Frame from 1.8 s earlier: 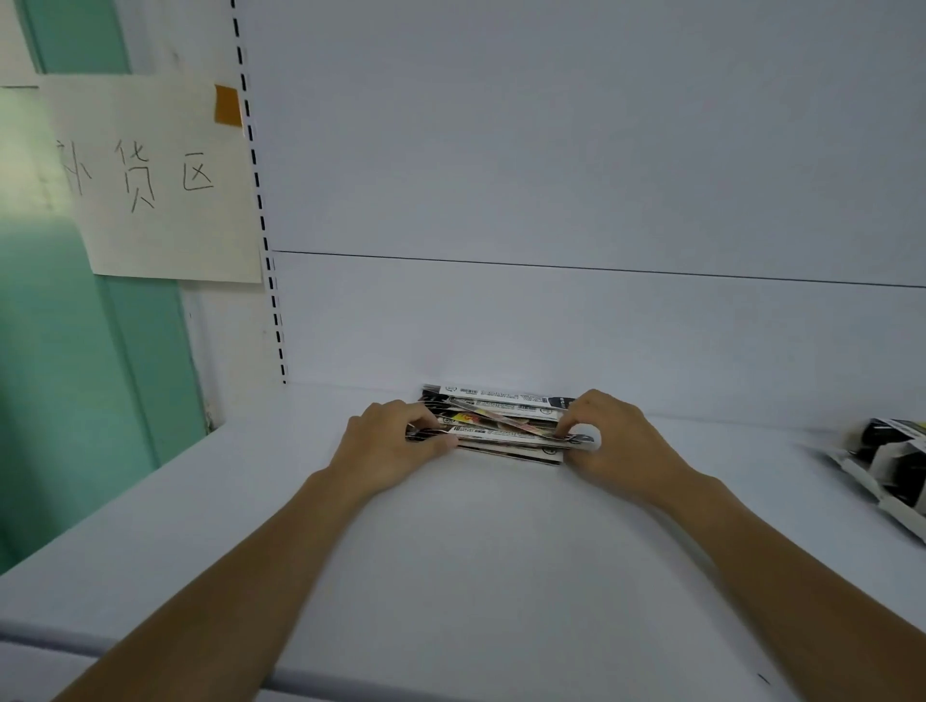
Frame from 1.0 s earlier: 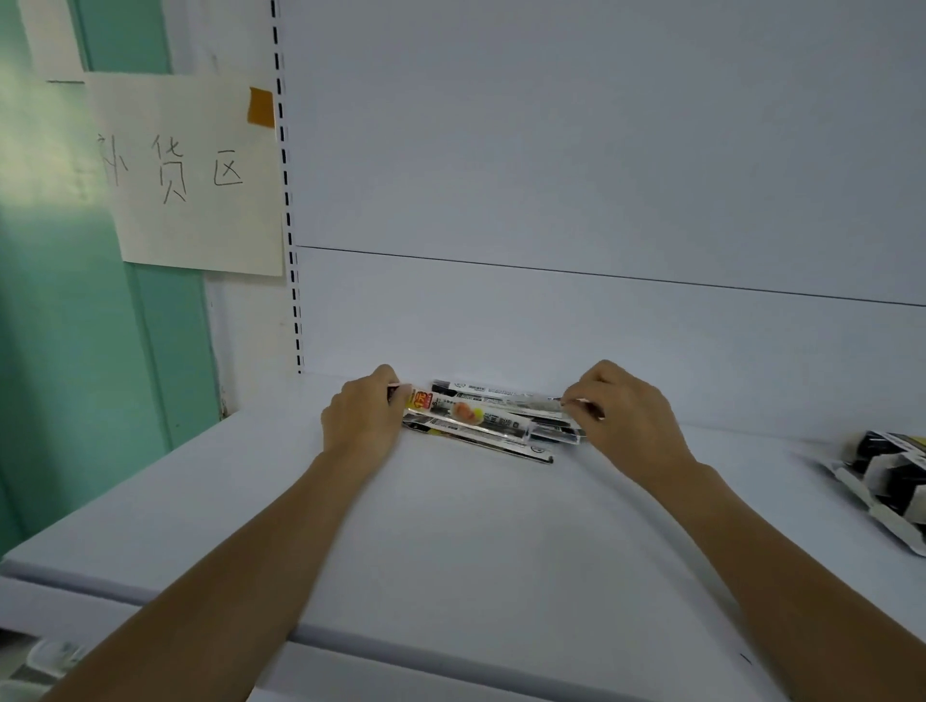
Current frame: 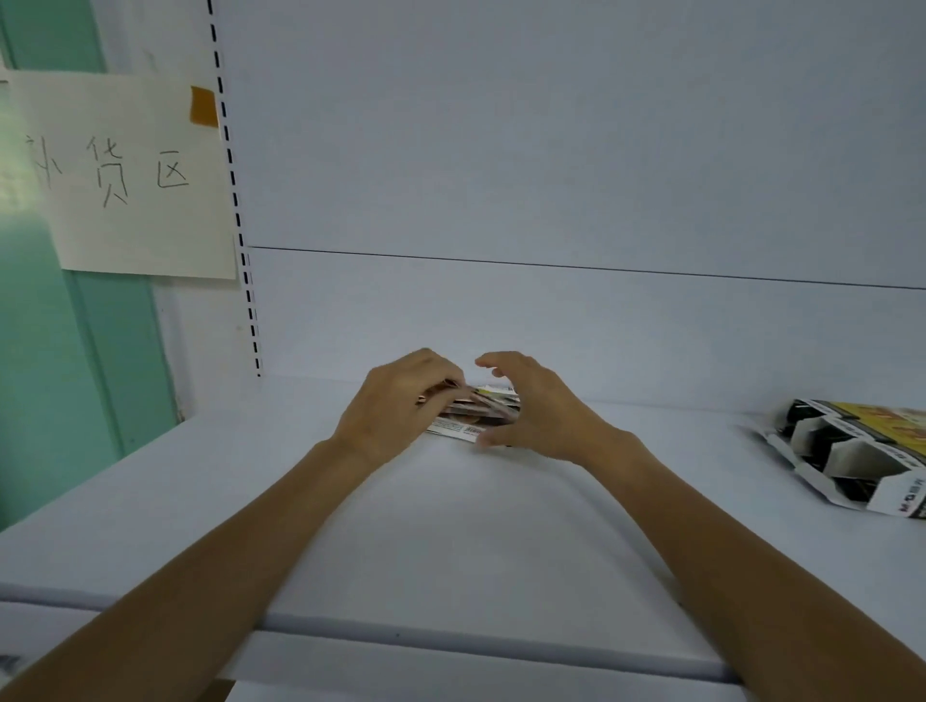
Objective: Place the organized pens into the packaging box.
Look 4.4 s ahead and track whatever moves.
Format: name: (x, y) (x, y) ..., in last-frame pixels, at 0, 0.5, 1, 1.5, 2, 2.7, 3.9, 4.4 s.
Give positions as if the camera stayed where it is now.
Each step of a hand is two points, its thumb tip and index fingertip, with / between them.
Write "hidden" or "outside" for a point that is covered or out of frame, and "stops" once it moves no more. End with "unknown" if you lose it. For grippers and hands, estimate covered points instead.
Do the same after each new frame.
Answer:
bunch of packaged pen refills: (466, 404) (505, 404) (723, 423) (822, 474) (868, 491) (847, 485) hidden hidden
left hand: (466, 387)/(462, 387) (532, 416)/(515, 377) (741, 423)/(692, 432) (811, 471)/(799, 462) (867, 471)/(873, 468) (818, 491)/(811, 461) (843, 518)/(833, 474) (483, 407)/(495, 384)
right hand: (472, 444)/(473, 371) (531, 403)/(530, 391) (919, 461)/(877, 366) outside outside outside outside (693, 314)/(692, 262)

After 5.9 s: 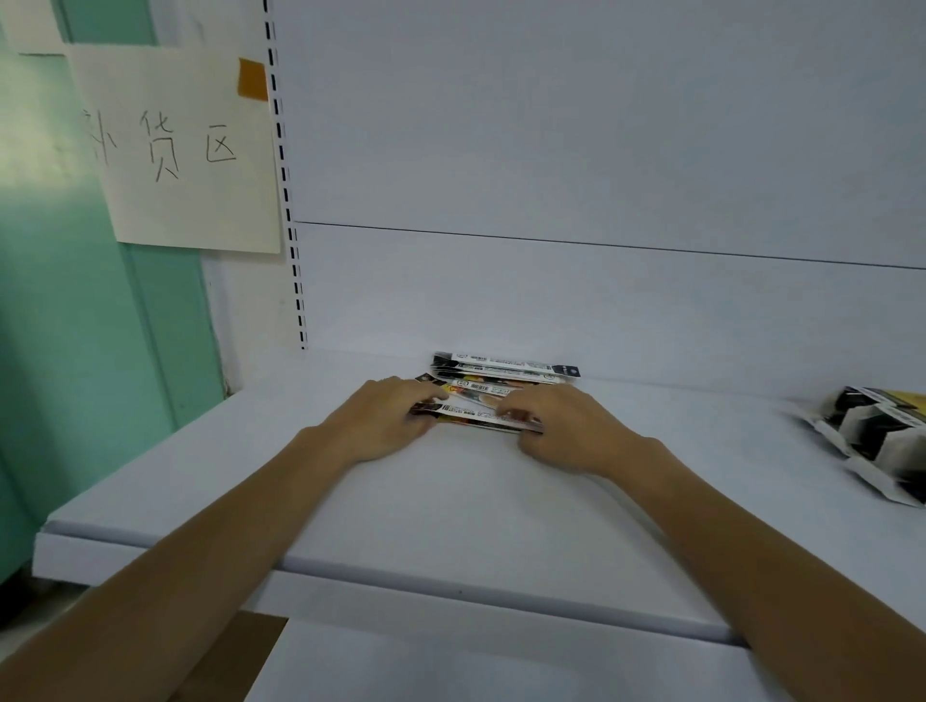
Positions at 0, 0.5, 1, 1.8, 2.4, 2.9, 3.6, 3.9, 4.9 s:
bunch of packaged pen refills: (475, 414) (512, 416) (565, 415) (819, 443) (847, 451) (861, 452) (875, 469) (884, 474) hidden
left hand: (438, 412)/(450, 388) (483, 434)/(497, 378) (550, 412)/(539, 401) (810, 446)/(804, 433) (847, 457)/(834, 439) (870, 465)/(843, 443) (903, 493)/(899, 438) (907, 456)/(838, 408) (900, 484)/(896, 479)
right hand: (525, 430)/(495, 408) (549, 418)/(524, 408) (607, 425)/(587, 393) outside outside outside stops

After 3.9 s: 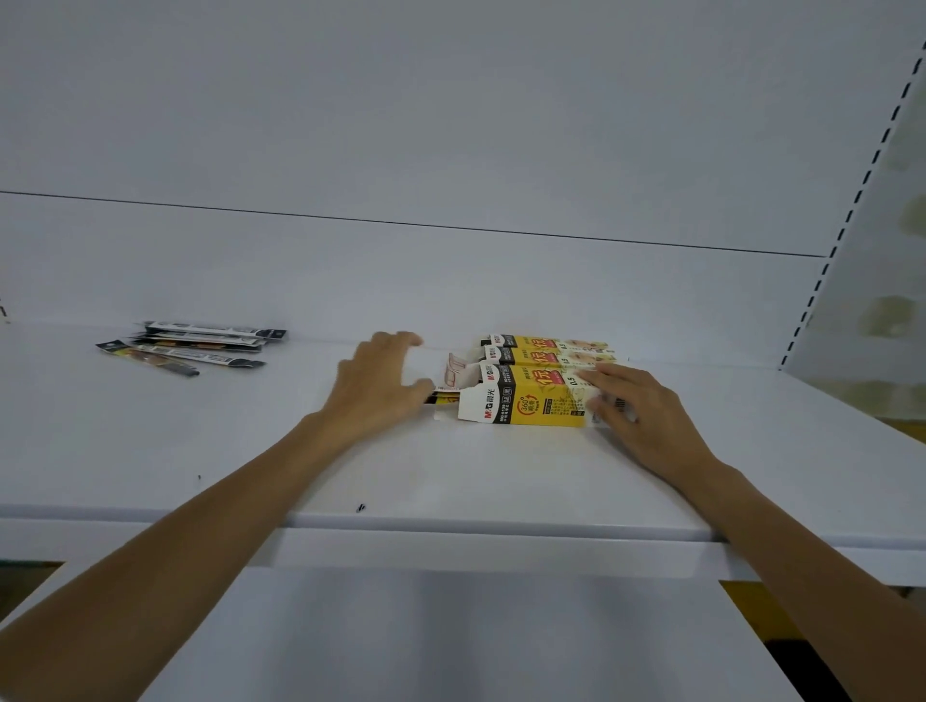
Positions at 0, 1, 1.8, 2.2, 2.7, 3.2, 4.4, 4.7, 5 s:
bunch of packaged pen refills: (179, 356) (179, 356) (179, 356) (179, 356) (179, 356) (179, 356) (173, 385) (186, 384) (170, 380)
left hand: (432, 377)/(421, 346) (432, 400)/(453, 400) (458, 427)/(479, 418) (486, 416)/(499, 380) (380, 389)/(404, 374) (79, 373)/(108, 362) (58, 376)/(99, 371) (72, 380)/(130, 370) (63, 377)/(114, 369)
right hand: (592, 399)/(578, 372) (591, 398)/(578, 370) (631, 378)/(631, 367) (628, 377)/(631, 375) (555, 323)/(567, 288) (266, 336)/(273, 304) (190, 360)/(180, 368) (181, 341)/(195, 348) (188, 340)/(201, 336)

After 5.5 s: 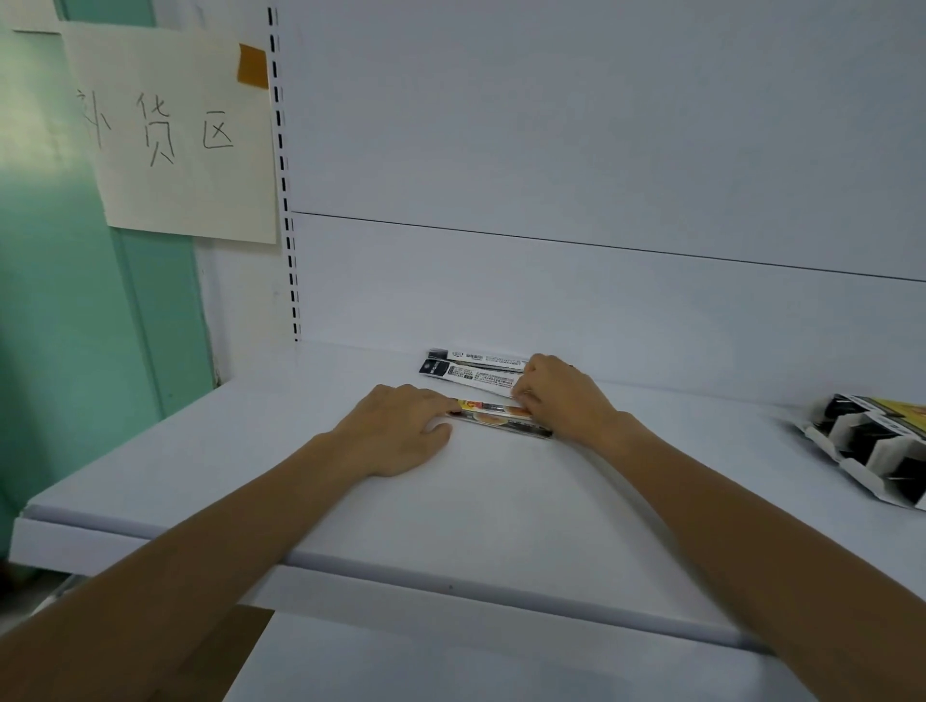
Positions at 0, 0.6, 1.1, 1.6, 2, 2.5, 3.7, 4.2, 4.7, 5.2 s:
bunch of packaged pen refills: (485, 411) (478, 412) (491, 424) (570, 396) (727, 418) (821, 448) (830, 450) (876, 451) (866, 466) hidden
left hand: (449, 417)/(470, 395) (443, 410)/(456, 375) (464, 410)/(468, 404) (520, 407)/(517, 395) (724, 413)/(718, 396) (810, 455)/(801, 437) (807, 450)/(822, 423) (862, 447)/(874, 426) (867, 458)/(829, 395) outside
right hand: (526, 387)/(526, 410) (507, 405)/(524, 419) (531, 440)/(532, 436) (618, 391)/(634, 343) (764, 443)/(759, 405) outside outside outside outside outside

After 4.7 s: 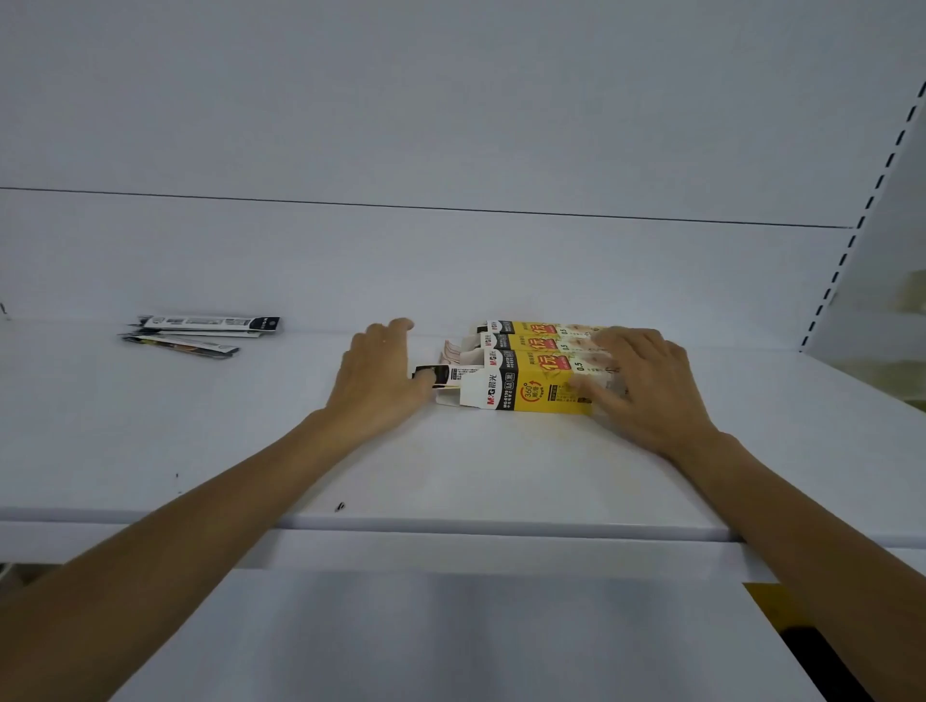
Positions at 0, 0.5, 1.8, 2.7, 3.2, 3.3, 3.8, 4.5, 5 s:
bunch of packaged pen refills: (185, 343) (185, 343) (185, 343) (185, 341) (193, 347) (192, 348) (187, 361) (145, 370) (163, 371)
left hand: (424, 368)/(411, 318) (458, 412)/(490, 372) (251, 387)/(278, 374) (97, 355)/(127, 327) (100, 346)/(117, 354) (106, 350)/(133, 349) (118, 352)/(144, 355) (102, 343)/(123, 316) (122, 367)/(135, 361)
right hand: (577, 370)/(591, 342) (619, 387)/(631, 371) (385, 315)/(390, 280) (210, 340)/(226, 338) (198, 353)/(203, 326) (191, 352)/(187, 316) (214, 312)/(211, 320) (124, 361)/(158, 325) (143, 380)/(162, 369)

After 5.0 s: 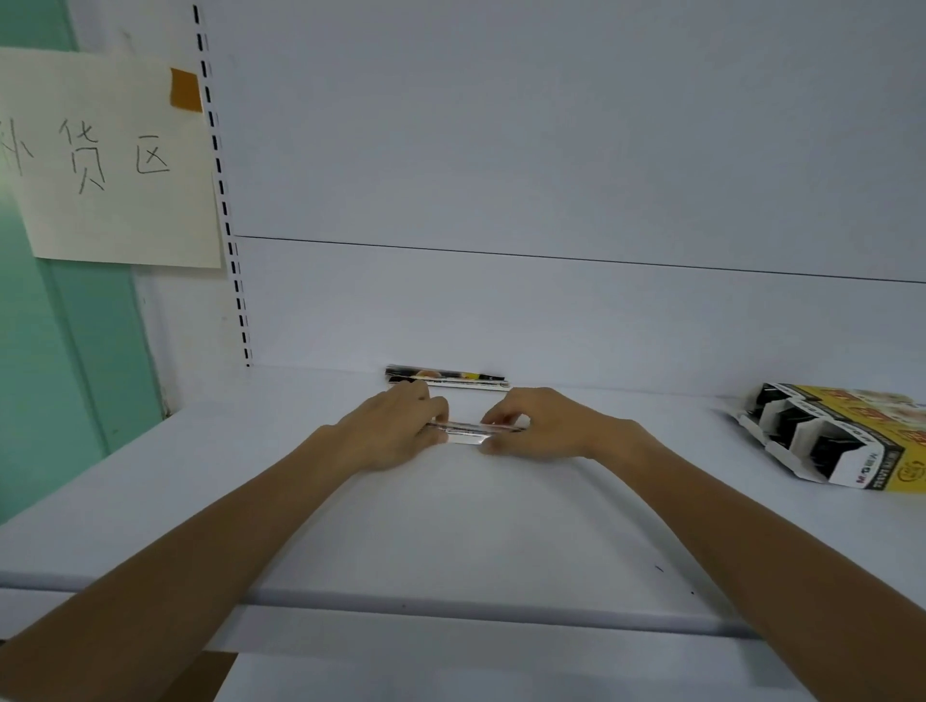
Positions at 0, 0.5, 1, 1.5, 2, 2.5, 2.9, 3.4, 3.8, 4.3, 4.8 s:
bunch of packaged pen refills: (466, 430) (548, 420) (734, 427) (843, 454) (860, 445) (856, 451) (890, 451) (909, 451) hidden hidden hidden
left hand: (447, 427)/(441, 419) (517, 400)/(500, 417) (697, 424)/(681, 414) (836, 466)/(754, 422) (805, 448)/(798, 425) (776, 425)/(735, 407) (840, 464)/(814, 416) (836, 458)/(834, 434) (903, 497)/(883, 446) (709, 438)/(709, 405) (370, 419)/(368, 398)
right hand: (483, 443)/(479, 429) (572, 451)/(569, 429) (744, 435)/(715, 412) outside outside outside outside outside outside (864, 380)/(863, 324) (511, 387)/(507, 357)

